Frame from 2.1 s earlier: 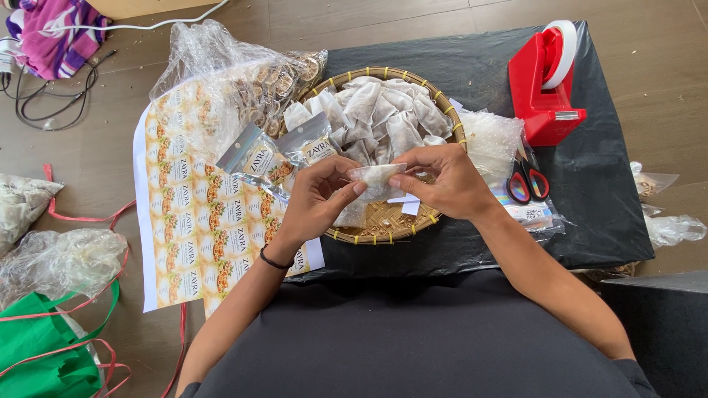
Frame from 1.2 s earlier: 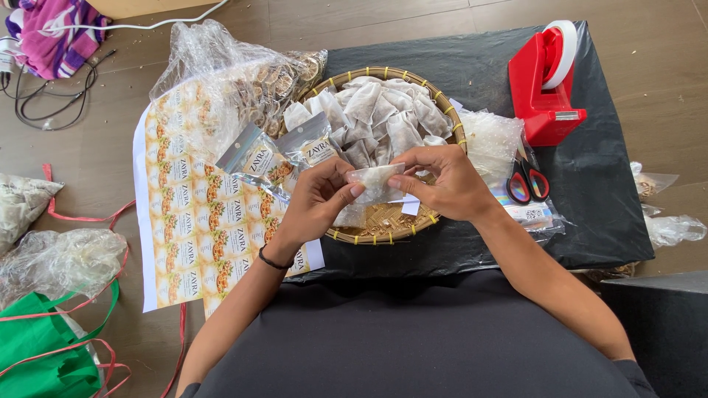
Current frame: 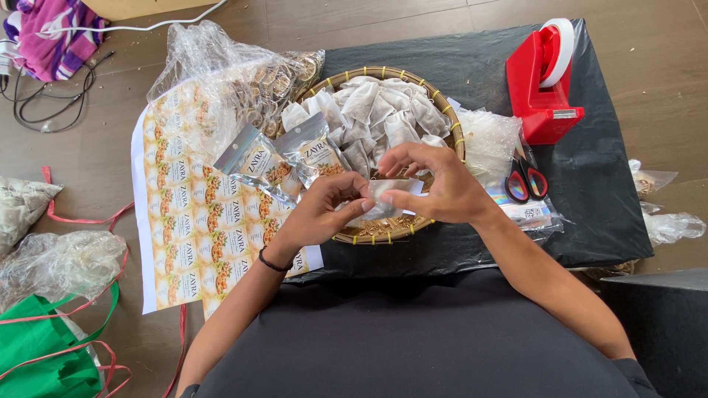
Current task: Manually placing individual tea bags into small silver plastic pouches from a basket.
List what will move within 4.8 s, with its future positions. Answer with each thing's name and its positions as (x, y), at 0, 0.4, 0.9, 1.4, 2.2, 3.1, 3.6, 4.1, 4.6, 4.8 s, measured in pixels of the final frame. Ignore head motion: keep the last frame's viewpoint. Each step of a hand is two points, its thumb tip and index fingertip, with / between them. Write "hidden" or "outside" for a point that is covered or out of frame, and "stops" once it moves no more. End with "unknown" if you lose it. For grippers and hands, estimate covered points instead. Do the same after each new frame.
tea bag in clear plastic sachet with dried fruit slice: (386, 197) (387, 199) (389, 199) (379, 194) (365, 176) (373, 179) (370, 179) (368, 184) (375, 176) (375, 175)
left hand: (370, 202)/(371, 205) (369, 205)/(372, 207) (369, 199)/(372, 208) (360, 188)/(364, 203) (352, 181)/(352, 192) (358, 184)/(363, 191) (354, 183)/(352, 193) (355, 187)/(348, 197) (355, 186)/(350, 195) (359, 189)/(359, 189)
right hand: (384, 199)/(380, 171) (386, 200)/(383, 190) (386, 200)/(385, 192) (392, 193)/(380, 175) (395, 169)/(399, 160) (394, 174)/(392, 171) (395, 173)/(391, 179) (389, 174)/(384, 183) (398, 167)/(397, 175) (399, 162)/(398, 171)

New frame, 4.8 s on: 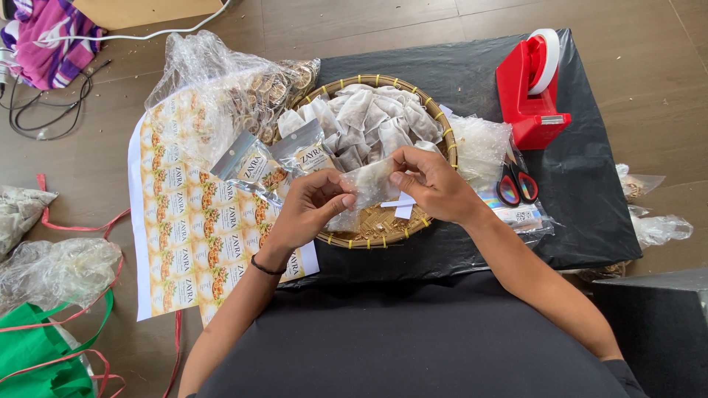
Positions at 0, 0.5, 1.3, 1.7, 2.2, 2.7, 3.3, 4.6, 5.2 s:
tea bag in clear plastic sachet with dried fruit slice: (370, 184) (369, 184) (368, 186) (365, 188) (366, 186) (363, 188) (366, 190) (373, 182) (361, 200)
clear plastic-wrapped tea bag sachet: (343, 220) (343, 220) (343, 220) (343, 220) (343, 220) (343, 220) (343, 220) (336, 202) (330, 203)
left hand: (354, 197)/(354, 196) (351, 197)/(351, 191) (350, 190)/(352, 193) (348, 187)/(345, 194) (344, 183)/(344, 182) (344, 179)/(343, 182) (353, 190)/(349, 197) (337, 210)/(335, 190) (333, 215)/(327, 190)
right hand: (392, 170)/(392, 179) (391, 175)/(391, 181) (392, 182)/(390, 184) (389, 183)/(387, 184) (389, 181)/(387, 182) (384, 187)/(386, 190) (384, 183)/(384, 183) (393, 180)/(393, 173) (382, 199)/(377, 186)

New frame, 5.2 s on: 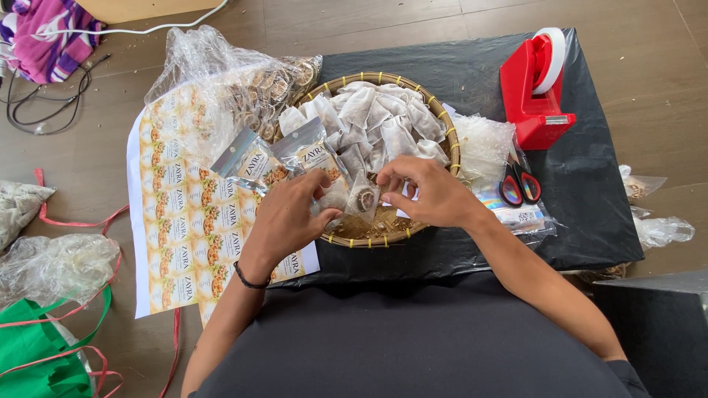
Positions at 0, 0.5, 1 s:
right hand: (385, 198)/(380, 185) (384, 224)/(370, 218) (382, 221)/(367, 213)

